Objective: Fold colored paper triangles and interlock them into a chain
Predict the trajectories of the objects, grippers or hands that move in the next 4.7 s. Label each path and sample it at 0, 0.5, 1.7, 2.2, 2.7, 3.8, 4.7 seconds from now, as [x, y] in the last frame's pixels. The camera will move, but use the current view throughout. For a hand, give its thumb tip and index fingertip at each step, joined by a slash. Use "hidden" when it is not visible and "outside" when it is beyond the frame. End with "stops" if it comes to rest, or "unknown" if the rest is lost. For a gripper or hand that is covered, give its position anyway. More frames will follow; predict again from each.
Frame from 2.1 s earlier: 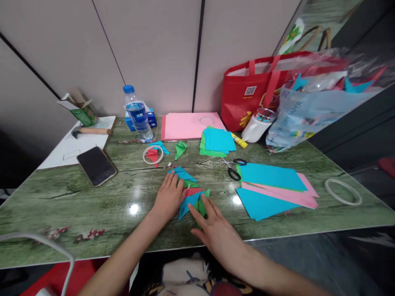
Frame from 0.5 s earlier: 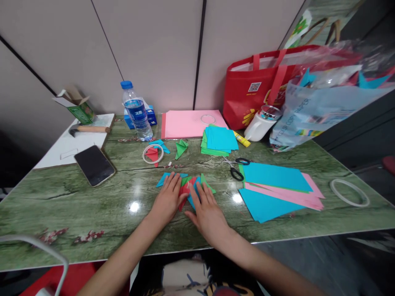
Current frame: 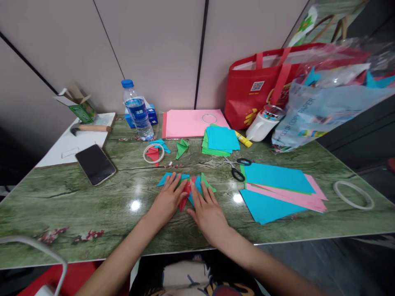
multicolored paper triangle chain: [189, 187] [187, 189] [193, 188] [192, 188] [191, 192] stops
folded blue paper triangle: [168, 178] [168, 177] [183, 166] [184, 165] [184, 179] [185, 184] [186, 182]
small white piece of tape: hidden hidden [192, 152] [188, 151] [188, 164] [184, 169] [182, 170]
left hand: [185, 193]/[187, 180] [180, 190]/[179, 172] [180, 188]/[185, 181] [180, 185]/[185, 180] [179, 185]/[178, 182] [176, 179]/[178, 181] [176, 181]/[178, 183]
right hand: [188, 208]/[190, 185] [189, 207]/[189, 184] [196, 170]/[193, 153] [190, 169]/[189, 154] [195, 180]/[187, 162] [196, 182]/[186, 168] [197, 181]/[182, 169]

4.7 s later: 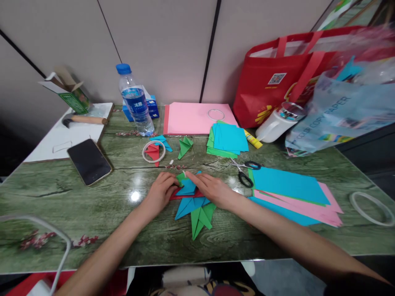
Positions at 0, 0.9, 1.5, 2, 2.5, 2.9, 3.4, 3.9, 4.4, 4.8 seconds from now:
folded blue paper triangle: [188, 187] [184, 182] [187, 178] [188, 190] [191, 162] [190, 164] [190, 167] [189, 169] stops
small white piece of tape: [185, 173] [186, 161] [196, 154] [194, 170] [201, 137] [196, 144] [197, 148] stops
left hand: [177, 185]/[180, 187] [177, 187]/[179, 191] [177, 188]/[181, 188] [178, 187]/[181, 186] [178, 183]/[177, 185] [178, 179]/[181, 176] [181, 175]/[183, 173] stops
right hand: [201, 186]/[186, 173] [194, 181]/[187, 162] [197, 178]/[198, 154] [198, 190]/[196, 172] [197, 162]/[200, 140] [193, 164]/[196, 146] [193, 168]/[198, 150] [193, 171]/[198, 150] stops

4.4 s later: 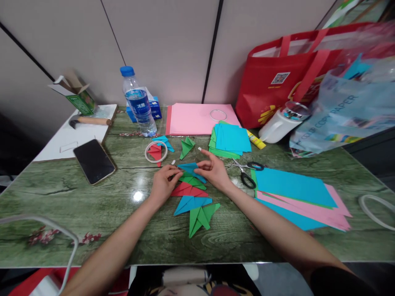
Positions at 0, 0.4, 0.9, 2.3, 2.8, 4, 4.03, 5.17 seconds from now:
small white piece of tape: [199, 149] [199, 149] [198, 151] [201, 155] [200, 153] [207, 158] [207, 158] hidden
left hand: [182, 173]/[184, 174] [182, 173]/[184, 174] [184, 176]/[184, 177] [185, 177]/[184, 178] [184, 182]/[186, 179] [189, 184]/[194, 178] [189, 184]/[195, 178] [183, 173]/[189, 165]
right hand: [194, 171]/[200, 151] [194, 172]/[199, 151] [194, 175]/[199, 153] [193, 179]/[200, 156] [198, 180]/[200, 153] [201, 187]/[207, 156] [201, 187]/[207, 157] unknown

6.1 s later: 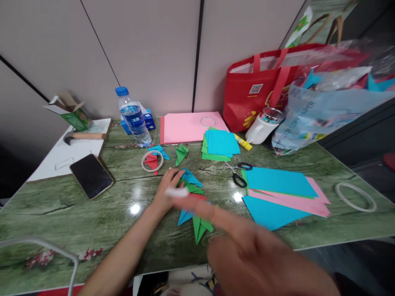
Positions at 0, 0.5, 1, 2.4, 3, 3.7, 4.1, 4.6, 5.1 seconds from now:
folded blue paper triangle: [191, 178] [187, 177] [185, 176] [183, 177] stops
small white piece of tape: hidden [195, 155] [191, 156] [184, 177] [182, 181] [183, 181] hidden hidden hidden
left hand: [182, 182]/[187, 171] [183, 183]/[185, 174] [178, 173]/[181, 175] [179, 182]/[182, 184] [179, 182]/[181, 186] [178, 183]/[183, 183] [177, 184]/[181, 188] [177, 184]/[183, 186] [175, 186]/[184, 186]

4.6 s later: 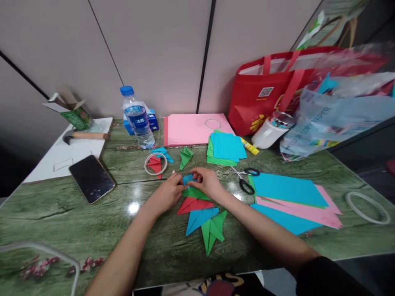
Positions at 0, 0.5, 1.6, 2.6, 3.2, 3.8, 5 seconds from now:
right hand: [188, 183]/[188, 176] [190, 181]/[190, 180] [187, 185]/[188, 185] [188, 184]/[188, 185] [237, 206]/[226, 212] [180, 153]/[171, 153] [159, 161]/[155, 156]

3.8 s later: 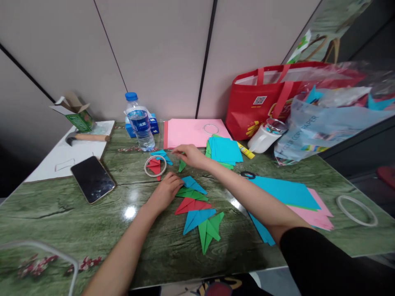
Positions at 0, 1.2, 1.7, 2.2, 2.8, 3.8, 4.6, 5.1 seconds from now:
folded blue paper triangle: [193, 184] [192, 185] [185, 187] [193, 184] stops
folded red paper triangle: [155, 166] [155, 166] [150, 172] [191, 149] [197, 170] [199, 171] [199, 175] [198, 175]
thin white tape roll: [155, 166] [153, 171] [134, 172] stops
left hand: [184, 185]/[186, 186] [182, 187]/[185, 188] [182, 187]/[186, 186] [183, 185]/[186, 186] [183, 182]/[184, 185] [188, 178]/[188, 177] stops
right hand: [180, 156]/[171, 156] [159, 163]/[156, 158] [156, 169]/[152, 167] [187, 143]/[187, 145] [197, 172]/[201, 171] [202, 172]/[204, 170] [201, 175]/[203, 176] [199, 176]/[203, 177]

